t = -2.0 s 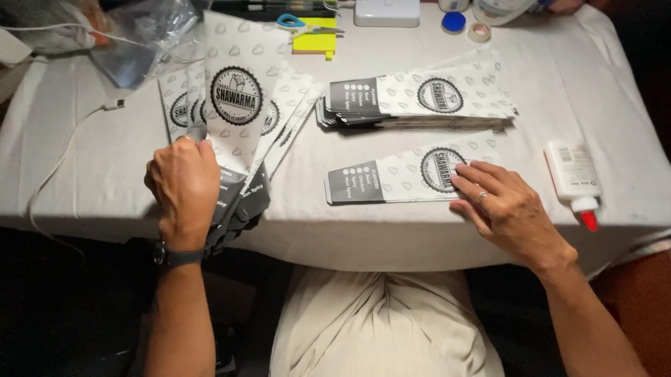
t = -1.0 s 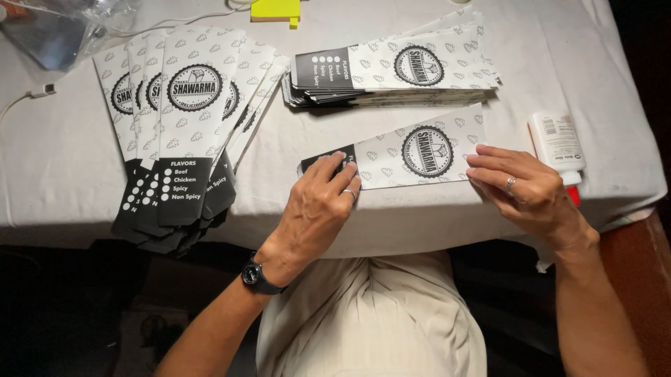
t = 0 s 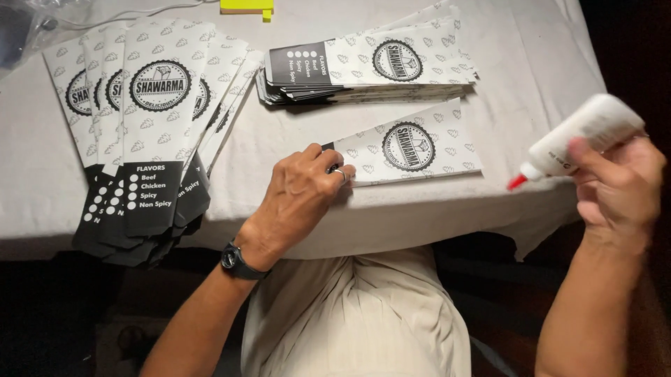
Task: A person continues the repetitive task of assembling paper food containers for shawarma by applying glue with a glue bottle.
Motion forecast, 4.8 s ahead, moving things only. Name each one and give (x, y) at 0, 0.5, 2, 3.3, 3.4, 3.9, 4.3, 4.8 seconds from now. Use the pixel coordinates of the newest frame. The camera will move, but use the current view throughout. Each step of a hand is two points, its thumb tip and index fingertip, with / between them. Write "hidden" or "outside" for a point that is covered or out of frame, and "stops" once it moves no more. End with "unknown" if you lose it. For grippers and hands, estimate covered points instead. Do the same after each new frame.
white glue bottle with red tip: (580, 137) (510, 158) (521, 146) stops
left hand: (331, 169)/(342, 170) (336, 154)/(329, 156) (331, 191)/(329, 182) (334, 207)/(330, 193) (334, 206)/(329, 193) (387, 156)/(368, 123) (329, 179)/(287, 140) (299, 187)/(276, 148)
right hand: (574, 139)/(595, 124) (503, 168)/(538, 157) (529, 136)/(553, 109) (395, 157)/(390, 147) (397, 165)/(392, 137) (401, 179)/(394, 124) (402, 175)/(433, 105) (447, 219)/(465, 149)

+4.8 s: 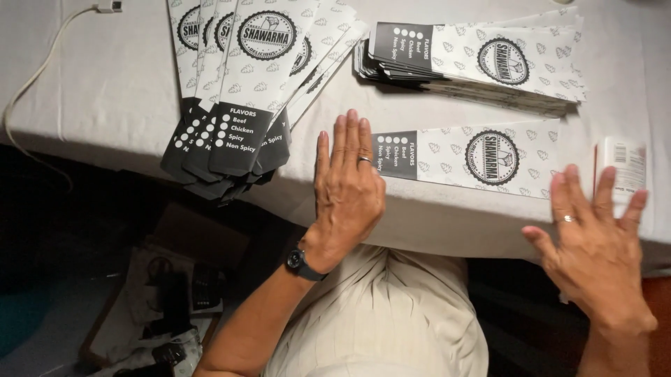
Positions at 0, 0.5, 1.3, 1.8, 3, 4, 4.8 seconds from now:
white glue bottle with red tip: (623, 171) (623, 171) (619, 178) outside (431, 164) (636, 194) (636, 194)
shawarma paper wrapper: (472, 157) (451, 182) (488, 60) stops
shawarma paper wrapper: (260, 59) (260, 59) (487, 160) (489, 164) (486, 129) (478, 167) (486, 99)
shawarma paper wrapper: hidden hidden (273, 75) (273, 75) (273, 75) (273, 75) (289, 60)
left hand: (369, 167)/(361, 122) (423, 189)/(455, 171) (422, 180)/(435, 148) (414, 154)/(415, 156) (418, 119)/(411, 132) (404, 189)/(418, 158) (244, 85)/(234, 85)
right hand: (523, 236)/(558, 169) (499, 103)/(496, 65) (617, 183)/(627, 174) outside (422, 176)/(453, 161) (478, 230)/(511, 175) (510, 124)/(495, 115)

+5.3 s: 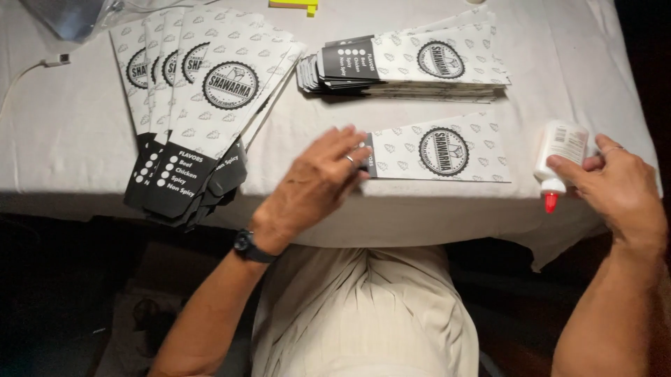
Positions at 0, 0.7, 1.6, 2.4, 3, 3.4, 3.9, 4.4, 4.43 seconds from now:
white glue bottle with red tip: (561, 157) (522, 162) (430, 164) (565, 160) (567, 158) (567, 158) (567, 158) (585, 161) (596, 160)
shawarma paper wrapper: (424, 153) (431, 146) (429, 124) (425, 154) (423, 151) (411, 180) (435, 155) (422, 62) (422, 62)
shawarma paper wrapper: (218, 106) (218, 106) (218, 106) (218, 106) (218, 106) (218, 106) (219, 97) (435, 158) (435, 157)
left hand: (358, 168)/(367, 145) (369, 137)/(361, 148) (363, 128)/(364, 135) (387, 197)/(386, 169) (350, 206)/(322, 143) (365, 183)/(384, 161) (184, 115)/(165, 80) (383, 176)/(380, 171) (384, 177)/(381, 171)
right hand: (553, 160)/(599, 137) (516, 176)/(554, 163) (422, 174)/(456, 161) (571, 150)/(606, 133) (476, 210)/(504, 162) (440, 97)/(439, 54) (458, 179)/(464, 150) (582, 159)/(596, 151) (592, 160)/(609, 152)

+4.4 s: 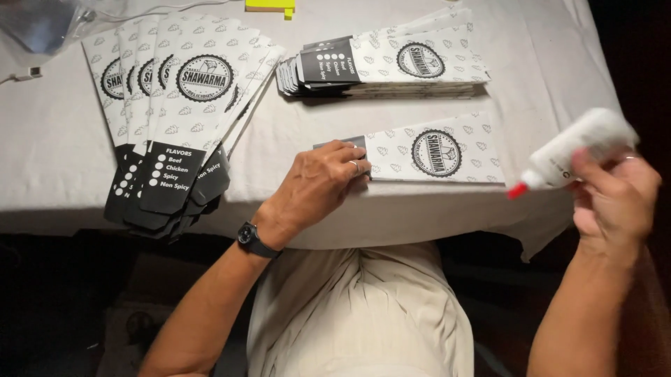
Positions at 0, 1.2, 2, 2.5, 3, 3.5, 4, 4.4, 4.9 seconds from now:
white glue bottle with red tip: (575, 150) (499, 171) (564, 141) (544, 153) (544, 153) (544, 153) (544, 151) (569, 150) (517, 149)
shawarma paper wrapper: (417, 154) (422, 138) (417, 154) (417, 154) (408, 155) (405, 90) (401, 56) stops
shawarma paper wrapper: (197, 101) (197, 101) (197, 101) (197, 101) (197, 101) (206, 95) (416, 142) (420, 140) (426, 135)
left hand: (367, 176)/(364, 170) (358, 136)/(352, 144) (369, 185)/(371, 173) (362, 195)/(368, 169) (380, 186)/(382, 158) (157, 125)/(123, 92) (354, 162)/(358, 141) (363, 145)/(356, 147) (357, 132)/(351, 137)
right hand: (571, 150)/(588, 142) (490, 177)/(529, 164) (581, 119)/(606, 109) (412, 214)/(427, 160) (477, 153)/(484, 149) (435, 113)/(418, 99) (537, 149)/(578, 132) (566, 152)/(611, 151) (507, 157)/(546, 151)

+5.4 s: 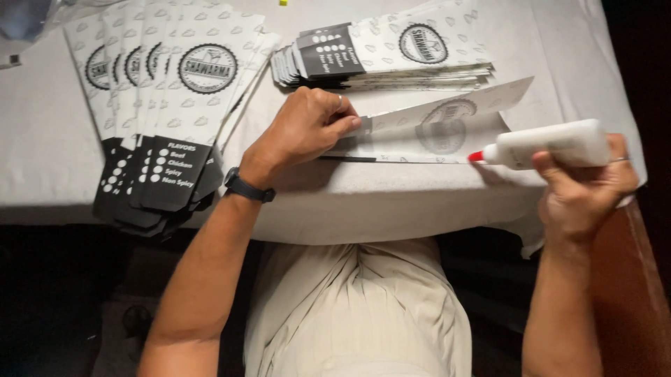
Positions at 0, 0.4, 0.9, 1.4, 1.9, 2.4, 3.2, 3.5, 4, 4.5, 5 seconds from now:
white glue bottle with red tip: (545, 147) (380, 143) (553, 137) (549, 145) (549, 145) (549, 145) (590, 144) (547, 162) (576, 169) (465, 162) (415, 146)
shawarma paper wrapper: (428, 126) (431, 109) (417, 134) (420, 137) (392, 150) (423, 130) (399, 42) stops
shawarma paper wrapper: (200, 92) (200, 92) (200, 92) (200, 92) (200, 92) (221, 83) (426, 145) (428, 145) (431, 137) (430, 126) (432, 113)
left hand: (359, 120)/(350, 127) (351, 120)/(353, 125) (369, 174)/(369, 147) (373, 190)/(373, 149) (337, 178)/(333, 189) (144, 118)/(110, 86) (370, 164)/(366, 152) (363, 135)/(352, 142) (361, 131)/(350, 143) (356, 122)/(327, 135) (363, 133)/(360, 141)
right hand: (532, 151)/(579, 144) (376, 150)/(405, 135) (556, 126)/(601, 111) (405, 198)/(417, 139) (461, 97)/(463, 85) (437, 151)/(427, 127) (605, 147)/(639, 134) (546, 167)/(593, 154) (573, 169)/(621, 164) (466, 168)/(499, 153) (435, 155)/(463, 132)

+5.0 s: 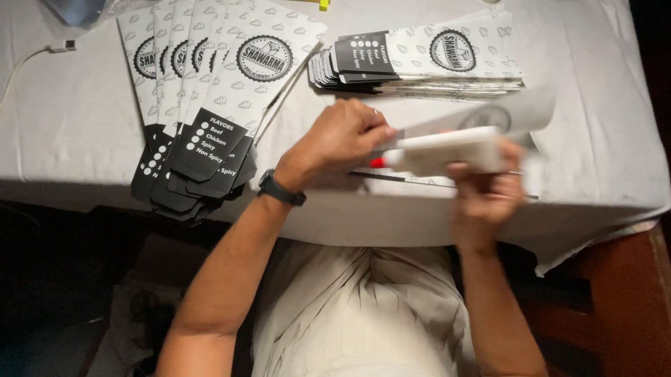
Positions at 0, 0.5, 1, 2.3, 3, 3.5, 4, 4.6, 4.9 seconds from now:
white glue bottle with red tip: (443, 153) (566, 151) (577, 152) (573, 158) (528, 146) (579, 151) (398, 145) (486, 187) (552, 185)
shawarma paper wrapper: (461, 121) (451, 158) (449, 155) (436, 56) stops
shawarma paper wrapper: (251, 79) (251, 79) (251, 79) (438, 134) (442, 135) (440, 133) (452, 119) (434, 138) (435, 139)
left hand: (393, 137)/(388, 144) (395, 194)/(404, 175) (396, 194)/(401, 173) (394, 157)/(382, 148) (379, 128)/(373, 135) (379, 124)/(372, 134) (377, 124)/(375, 130) (386, 189)/(390, 166) (385, 186)/(387, 164)
right hand: (462, 163)/(493, 143) (557, 155)/(582, 125) (506, 212)/(532, 186) (573, 161)/(619, 145) (520, 154)/(557, 146) (568, 151)/(614, 155) (393, 156)/(420, 141) (502, 175)/(498, 164) (571, 169)/(544, 156)

